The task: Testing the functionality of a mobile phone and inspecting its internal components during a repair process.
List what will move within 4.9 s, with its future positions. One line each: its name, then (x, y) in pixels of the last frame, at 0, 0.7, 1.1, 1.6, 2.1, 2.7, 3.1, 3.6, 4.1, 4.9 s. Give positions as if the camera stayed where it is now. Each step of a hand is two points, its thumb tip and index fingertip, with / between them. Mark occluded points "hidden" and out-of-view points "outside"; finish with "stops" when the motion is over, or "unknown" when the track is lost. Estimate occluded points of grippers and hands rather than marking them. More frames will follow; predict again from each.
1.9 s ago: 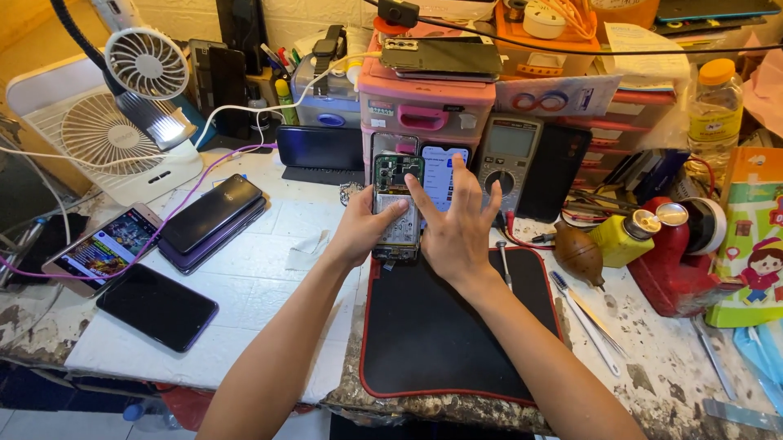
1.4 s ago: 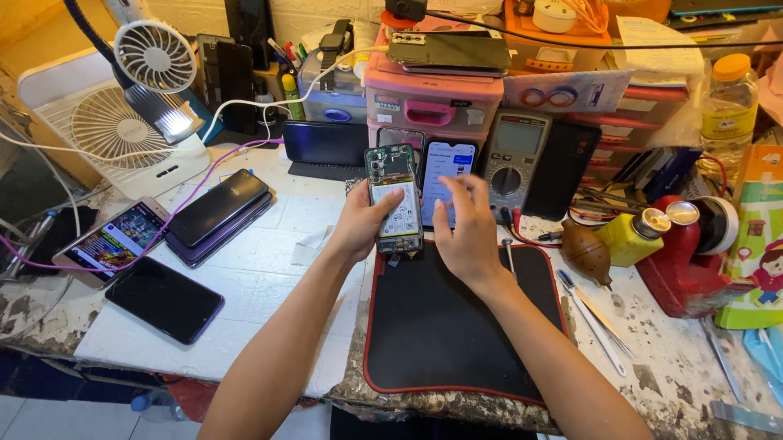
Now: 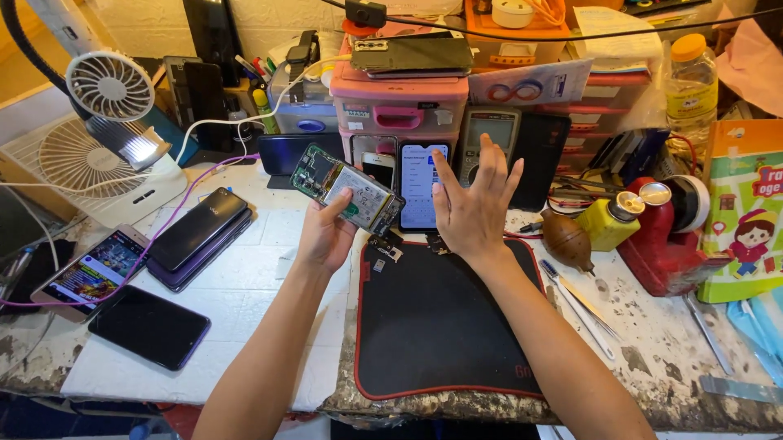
opened phone with exposed battery and circuit board: (347, 191) (347, 191) (345, 189) (347, 190) (346, 189) (345, 189) (349, 190) (350, 192) (364, 198) (380, 194)
left hand: (350, 193)/(338, 171) (351, 189)/(342, 167) (348, 191)/(339, 170) (351, 188)/(343, 166) (348, 189)/(342, 168) (349, 188)/(341, 167) (352, 191)/(344, 168) (352, 193)/(344, 168) (368, 199)/(368, 180) (381, 207)/(378, 184)
right hand: (441, 182)/(434, 150) (440, 205)/(448, 186) (431, 207)/(443, 192) (417, 214)/(441, 189) (438, 218)/(447, 196) (409, 209)/(437, 194) (428, 204)/(441, 199) (431, 213)/(439, 203) (412, 213)/(400, 182) (406, 219)/(394, 181)

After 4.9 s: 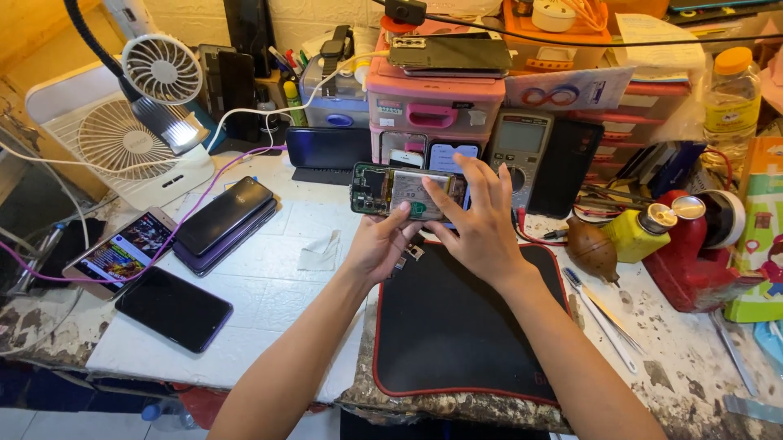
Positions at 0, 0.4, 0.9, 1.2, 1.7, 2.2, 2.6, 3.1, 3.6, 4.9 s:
opened phone with exposed battery and circuit board: (406, 193) (385, 186) (380, 184) (376, 183) (378, 182) (377, 181) (370, 179) stops
left hand: (407, 206)/(405, 183) (387, 198)/(385, 178) (382, 195)/(378, 174) (379, 193)/(376, 174) (380, 191)/(378, 173) (378, 191)/(375, 172) stops
right hand: (432, 219)/(425, 181) (472, 201)/(474, 191) (462, 207)/(465, 191) (461, 208)/(463, 193) (461, 210)/(460, 195) (450, 211)/(456, 200) (448, 217)/(458, 199) (446, 221)/(458, 203) stops

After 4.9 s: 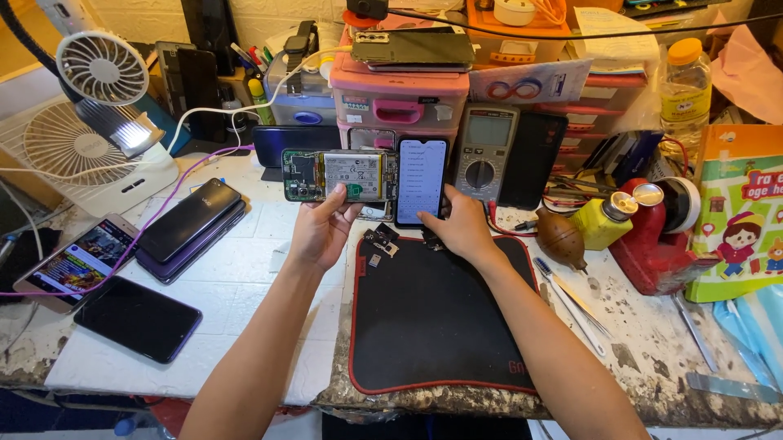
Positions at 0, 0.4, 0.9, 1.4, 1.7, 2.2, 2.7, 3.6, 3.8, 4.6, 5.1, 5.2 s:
opened phone with exposed battery and circuit board: (340, 176) (338, 176) (339, 175) (339, 175) (340, 176) (338, 176) (339, 177) (358, 184) (370, 192) (366, 202) (357, 199) (355, 196)
left hand: (343, 185)/(340, 167) (341, 185)/(338, 167) (343, 186)/(338, 165) (343, 185)/(338, 164) (343, 185)/(339, 165) (341, 186)/(338, 167) (342, 185)/(341, 167) (353, 190)/(346, 165) (368, 199)/(359, 167) (361, 196)/(354, 168) (353, 191)/(343, 168) (351, 190)/(343, 165)
right hand: (417, 213)/(428, 200) (408, 202)/(434, 173) (405, 202)/(441, 165) (409, 202)/(441, 164) (410, 201)/(443, 164) (419, 196)/(428, 153) (419, 192)/(427, 154) (442, 199)/(436, 190) (415, 212)/(405, 240) (409, 226)/(391, 250) (405, 226)/(387, 251) (400, 225)/(385, 252)

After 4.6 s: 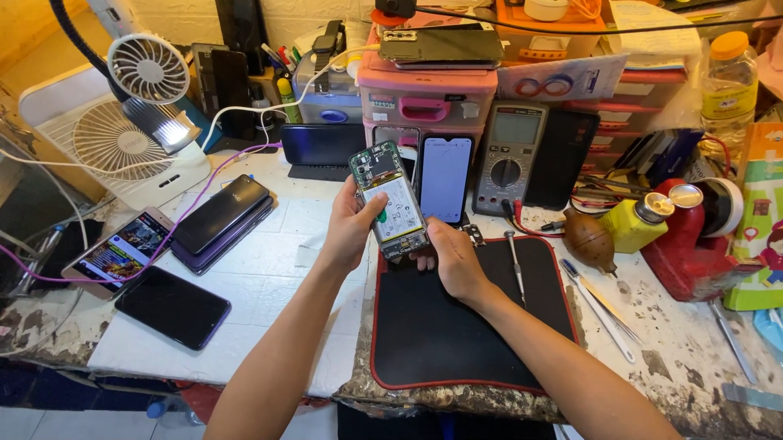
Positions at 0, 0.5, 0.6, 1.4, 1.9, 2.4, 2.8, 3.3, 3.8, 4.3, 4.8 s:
left hand: (385, 194)/(378, 167) (376, 189)/(367, 166) (375, 188)/(367, 163) (376, 188)/(376, 168) (379, 187)/(378, 170) (379, 187)/(378, 171) (379, 187)/(377, 170) (380, 189)/(377, 171) (384, 193)/(386, 183) stops
right hand: (432, 225)/(413, 248) (427, 225)/(409, 249) (422, 224)/(407, 250) (411, 236)/(409, 262) (410, 236)/(408, 262) (422, 227)/(416, 247) (422, 235)/(416, 249) (414, 244)/(411, 248) (414, 241)/(402, 220) stops

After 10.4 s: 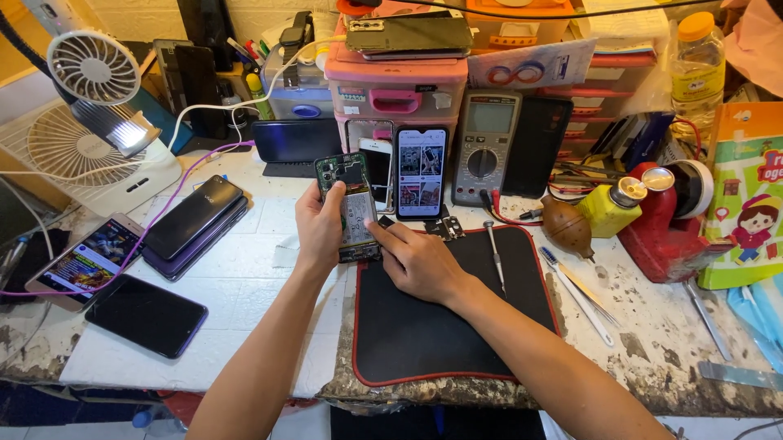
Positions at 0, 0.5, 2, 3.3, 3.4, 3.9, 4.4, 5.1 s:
right hand: (386, 247)/(370, 226) (385, 248)/(369, 226) (439, 211)/(416, 199) (447, 201)/(428, 180) stops

